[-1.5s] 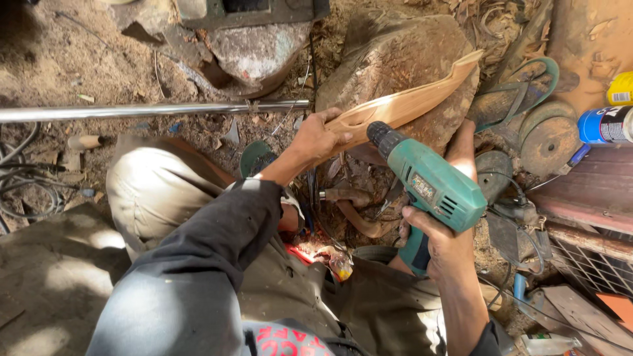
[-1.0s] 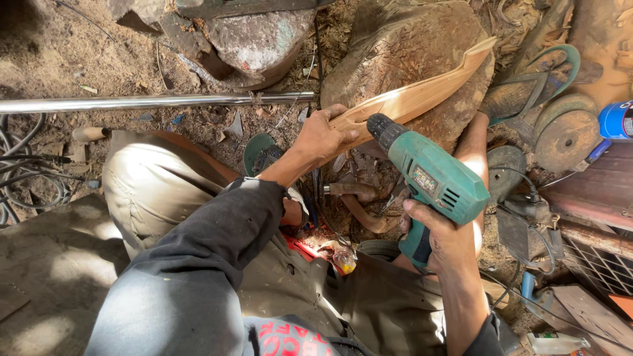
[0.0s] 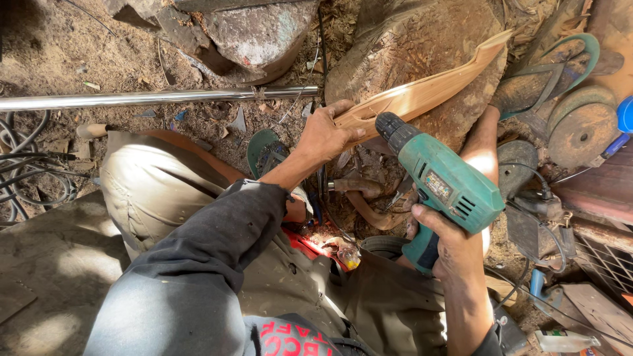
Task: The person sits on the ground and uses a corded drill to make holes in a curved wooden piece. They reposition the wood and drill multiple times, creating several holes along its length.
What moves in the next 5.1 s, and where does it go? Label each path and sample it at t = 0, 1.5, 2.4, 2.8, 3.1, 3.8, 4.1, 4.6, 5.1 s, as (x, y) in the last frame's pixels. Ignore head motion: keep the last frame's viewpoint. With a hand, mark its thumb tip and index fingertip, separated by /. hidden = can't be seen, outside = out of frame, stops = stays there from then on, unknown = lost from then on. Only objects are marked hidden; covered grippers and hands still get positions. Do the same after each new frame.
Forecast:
green corded power drill: (443, 180) (443, 177) (437, 173) (433, 168) (434, 172) (467, 173) (454, 172) (445, 171) (445, 172)
curved light wooden piece: (415, 97) (412, 97) (414, 98) (414, 97) (415, 98) (398, 103) (394, 105) (397, 106) (404, 106)
left hand: (363, 134)/(354, 109) (363, 132)/(352, 105) (362, 137)/(355, 110) (361, 136)/(359, 114) (361, 136)/(358, 114) (364, 127)/(348, 120) (362, 130)/(353, 114) (362, 132)/(353, 111) (365, 136)/(359, 111)
right hand: (416, 207)/(421, 190) (414, 205)/(424, 181) (410, 200)/(422, 166) (409, 196)/(413, 178) (412, 203)/(417, 181) (441, 204)/(446, 181) (427, 202)/(428, 189) (420, 201)/(423, 184) (419, 203)/(471, 137)

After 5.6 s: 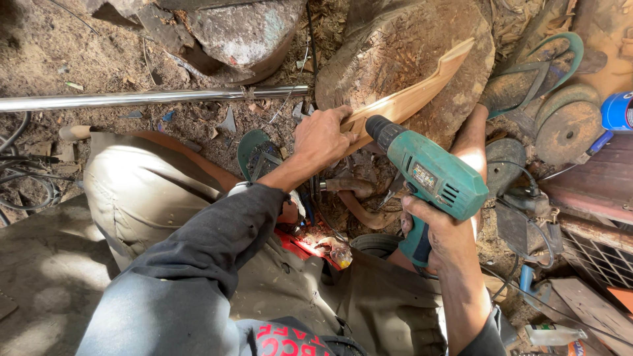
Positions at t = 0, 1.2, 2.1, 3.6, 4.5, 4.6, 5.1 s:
green corded power drill: (431, 173) (472, 177) (460, 166) (447, 156) (488, 197) (482, 191) (422, 184)
curved light wooden piece: (393, 107) (380, 112) (384, 113) (382, 110) (403, 91) (403, 91) (406, 79)
left hand: (356, 137)/(351, 114) (344, 138)/(338, 115) (345, 140)/(341, 116) (346, 139)/(342, 117) (333, 89)/(312, 80) (328, 113)/(311, 118) (344, 130)/(335, 123)
right hand: (406, 198)/(412, 183) (443, 206)/(448, 183) (434, 196)/(438, 175) (421, 182)/(425, 169) (453, 222)/(463, 191) (447, 219)/(455, 186) (399, 219)/(404, 195)

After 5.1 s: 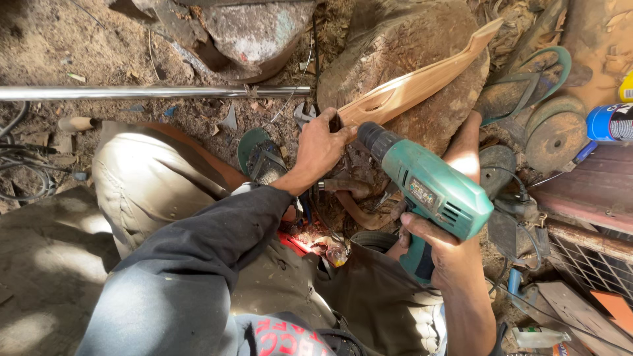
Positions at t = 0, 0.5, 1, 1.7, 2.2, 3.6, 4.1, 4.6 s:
green corded power drill: (430, 187) (433, 186) (434, 186) (429, 190) (425, 185) (422, 182) (472, 212) (585, 262)
curved light wooden piece: (415, 86) (413, 88) (414, 88) (415, 89) (414, 88) (419, 88) (410, 91) (463, 110)
left hand: (351, 134)/(341, 126) (357, 133)/(347, 126) (355, 133)/(344, 128) (354, 133)/(344, 123) (350, 134)/(343, 120) (353, 133)/(345, 123) (354, 124)/(338, 107) (397, 123)/(390, 124)
right hand: (406, 220)/(411, 197) (408, 217)/(410, 190) (409, 220)/(410, 198) (401, 218)/(405, 191) (401, 213)/(403, 195) (398, 213)/(400, 195) (437, 238)/(443, 208) (543, 273)/(553, 253)

